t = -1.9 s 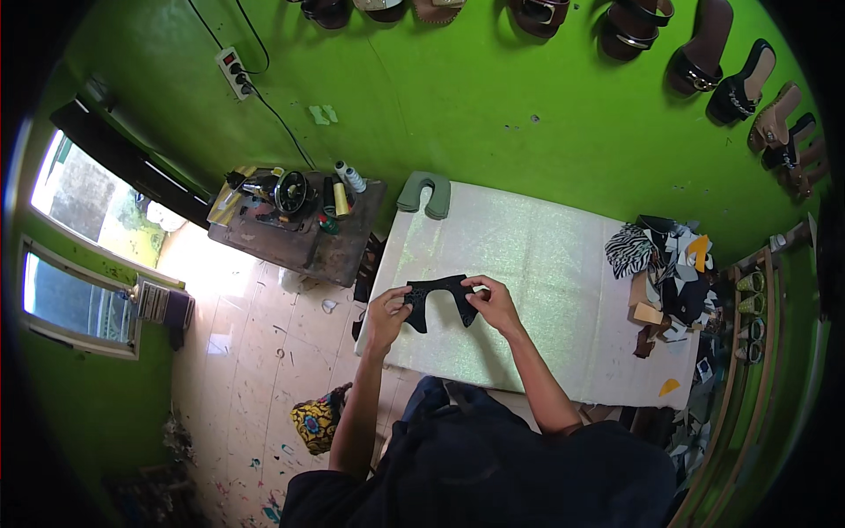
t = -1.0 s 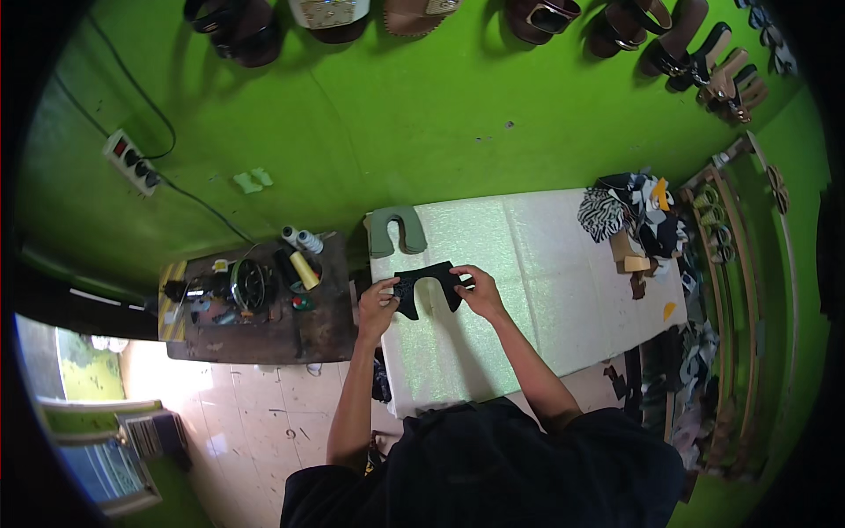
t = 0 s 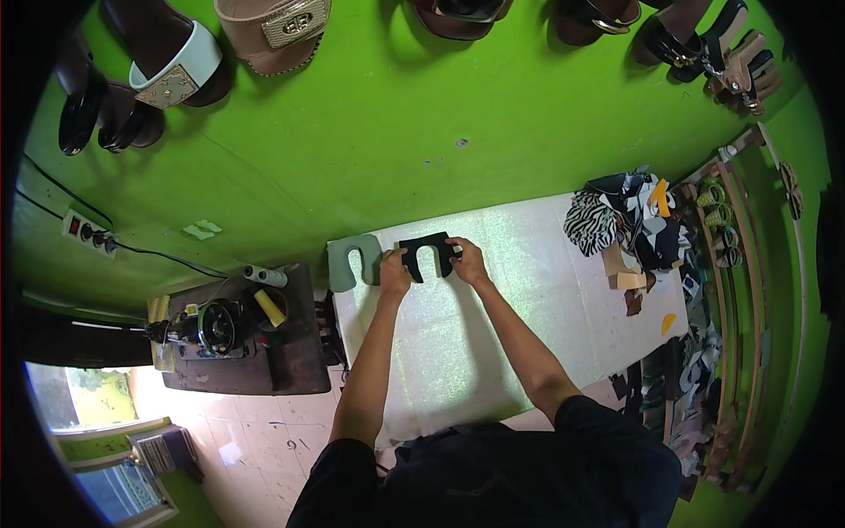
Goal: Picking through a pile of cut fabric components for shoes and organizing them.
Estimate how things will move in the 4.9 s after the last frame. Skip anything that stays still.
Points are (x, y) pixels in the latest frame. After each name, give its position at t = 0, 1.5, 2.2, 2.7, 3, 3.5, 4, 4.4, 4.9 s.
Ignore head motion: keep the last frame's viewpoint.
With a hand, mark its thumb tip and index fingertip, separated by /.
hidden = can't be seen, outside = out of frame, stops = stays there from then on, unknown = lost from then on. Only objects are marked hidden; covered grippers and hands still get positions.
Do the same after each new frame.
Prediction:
black U-shaped fabric piece: (425, 242) (415, 247) (410, 281) (362, 303) stops
left hand: (400, 270)/(403, 252) (413, 281)/(416, 267) (397, 315)/(399, 305) (349, 337)/(348, 324) (352, 330)/(349, 318) (356, 333)/(357, 311) (353, 333)/(357, 310) (360, 342)/(358, 318) (434, 360)/(434, 337)
right hand: (449, 261)/(445, 241) (435, 264)/(440, 246) (430, 290)/(433, 286) (390, 312)/(394, 299) (394, 309)/(395, 298) (393, 331)/(387, 314) (394, 333)/(386, 315) (399, 335)/(397, 311) (489, 362)/(500, 336)

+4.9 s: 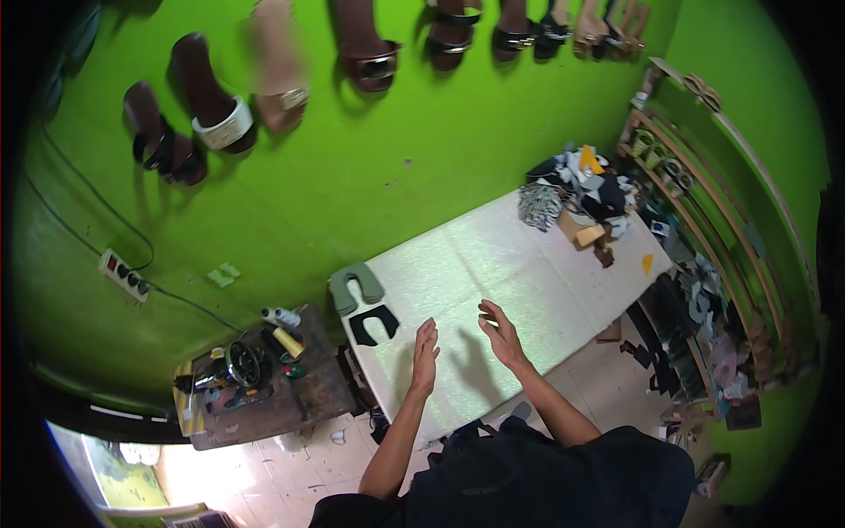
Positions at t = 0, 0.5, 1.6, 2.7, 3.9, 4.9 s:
black U-shaped fabric piece: hidden hidden hidden (603, 202) (614, 190) (604, 245)
left hand: (435, 334)/(433, 321) (567, 322)/(560, 307) (615, 234)/(610, 230) (606, 215)/(600, 212) (614, 184)/(611, 182) (614, 234)/(610, 236)
right hand: (482, 323)/(486, 302) (612, 328)/(613, 312) (641, 243)/(640, 235) (609, 207)/(608, 198) (624, 189)/(608, 190) (604, 228)/(590, 250)

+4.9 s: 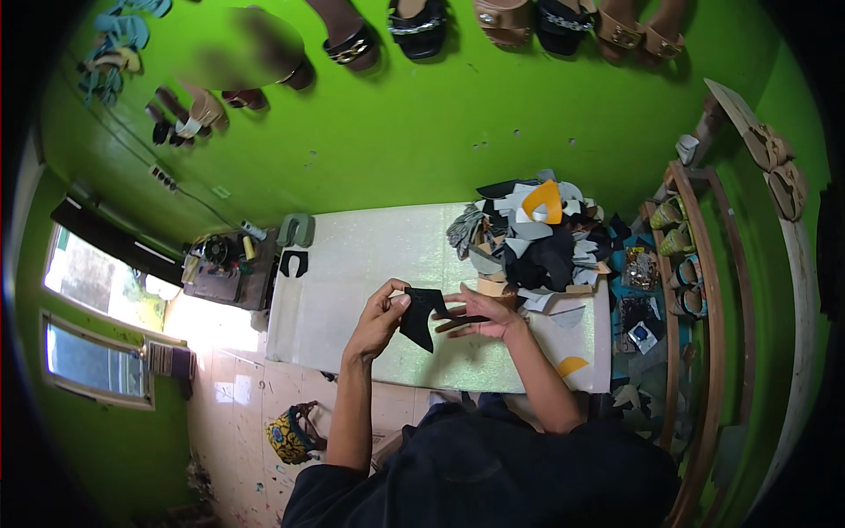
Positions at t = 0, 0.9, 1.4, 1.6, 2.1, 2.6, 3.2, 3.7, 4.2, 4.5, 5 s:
black U-shaped fabric piece: (425, 304) (300, 341) (262, 321) (259, 314) (272, 302) (273, 290) (290, 268) (308, 258) stops
left hand: (411, 298)/(411, 297) (280, 361)/(279, 352) (256, 354)/(252, 340) (250, 344)/(247, 329) (256, 328)/(257, 314) (255, 308)/(260, 294) (272, 287)/(276, 273) (293, 277)/(295, 262) stops
right hand: (464, 288)/(442, 302) (328, 354)/(322, 335) (286, 335)/(278, 316) (284, 328)/(276, 311) (290, 321)/(288, 303) (283, 313)/(283, 296) (298, 291)/(300, 273) (315, 277)/(318, 262) stops

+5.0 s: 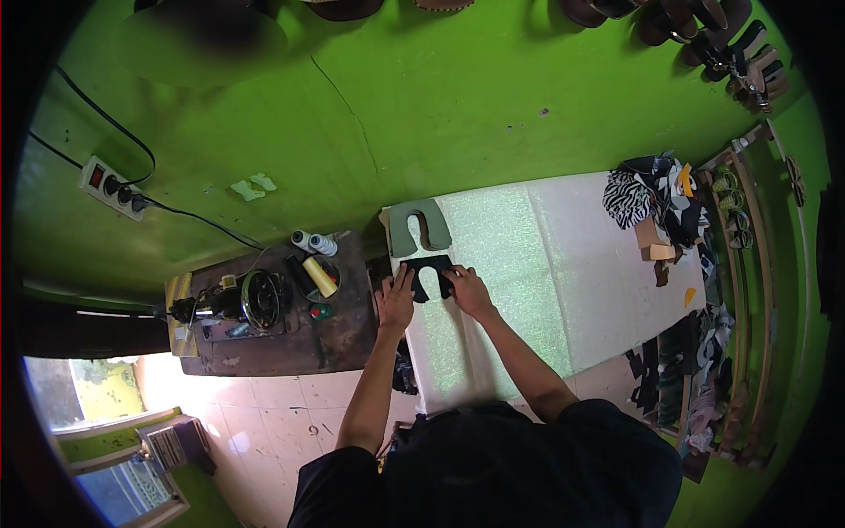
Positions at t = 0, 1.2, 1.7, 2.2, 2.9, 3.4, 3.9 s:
left hand: (412, 298)/(410, 272) (510, 346)/(508, 319) (635, 352)/(629, 330) (675, 321)/(670, 304) (688, 262)/(678, 250) (679, 237)/(672, 230) (676, 235)/(671, 230)
right hand: (452, 293)/(448, 270) (580, 357)/(585, 338) (659, 370)/(662, 353) (689, 349)/(691, 336) (699, 281)/(698, 271) (688, 248)/(690, 236) (681, 240)/(686, 228)

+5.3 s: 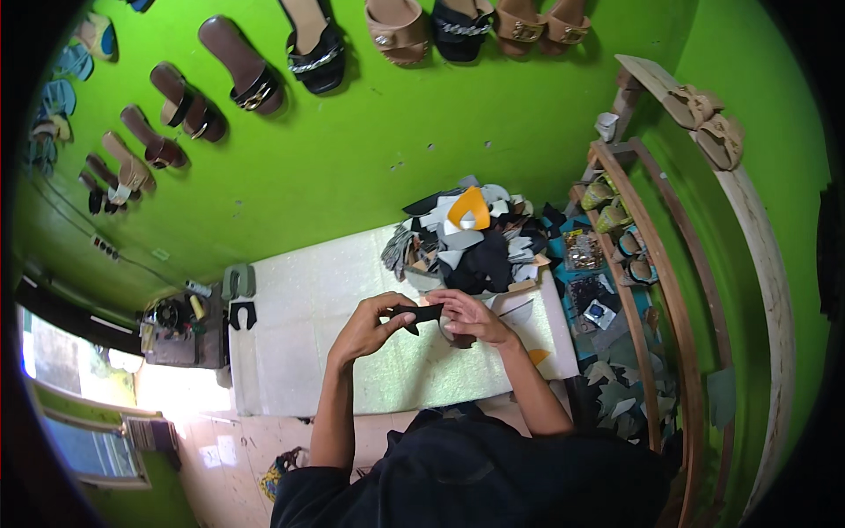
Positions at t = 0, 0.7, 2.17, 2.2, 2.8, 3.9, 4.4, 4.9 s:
black U-shaped fabric piece: (417, 314) (318, 360) (196, 346) (194, 343) (200, 333) (240, 306) (248, 305) (247, 305)
left hand: (415, 317)/(415, 313) (304, 370)/(297, 364) (204, 376)/(198, 362) (203, 374)/(197, 359) (203, 357)/(201, 342) (239, 328)/(238, 313) (247, 327)/(245, 313) (248, 329)/(245, 316)
right hand: (448, 329)/(436, 295) (357, 368)/(352, 350) (223, 361)/(214, 340) (222, 359)/(214, 338) (219, 357)/(215, 336) (256, 327)/(257, 309) stops

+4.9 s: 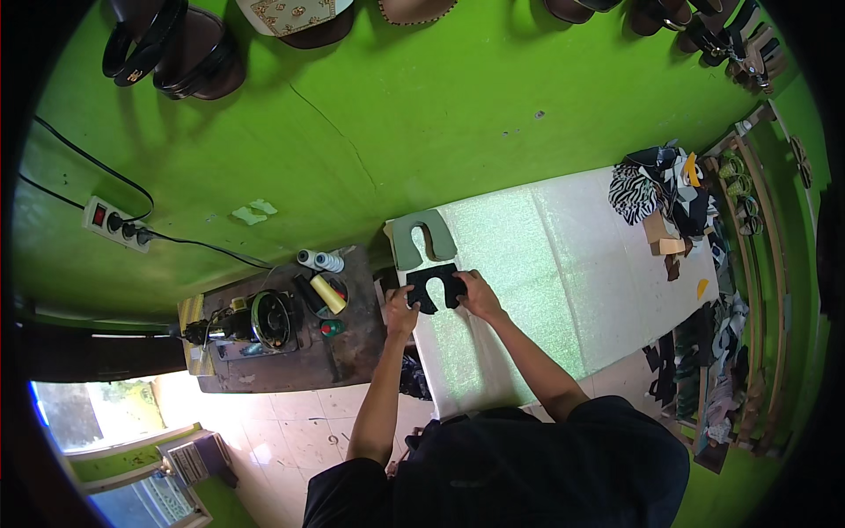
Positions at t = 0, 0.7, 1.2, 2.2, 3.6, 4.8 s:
left hand: (416, 307)/(410, 289) (425, 314)/(421, 292) (426, 310)/(422, 284) (441, 334)/(447, 317) (685, 310)/(678, 300) (686, 220)/(676, 219)
right hand: (458, 301)/(455, 276) (452, 310)/(445, 291) (454, 312)/(449, 290) (516, 332)/(523, 310) (703, 339)/(707, 327) (699, 228)/(699, 217)

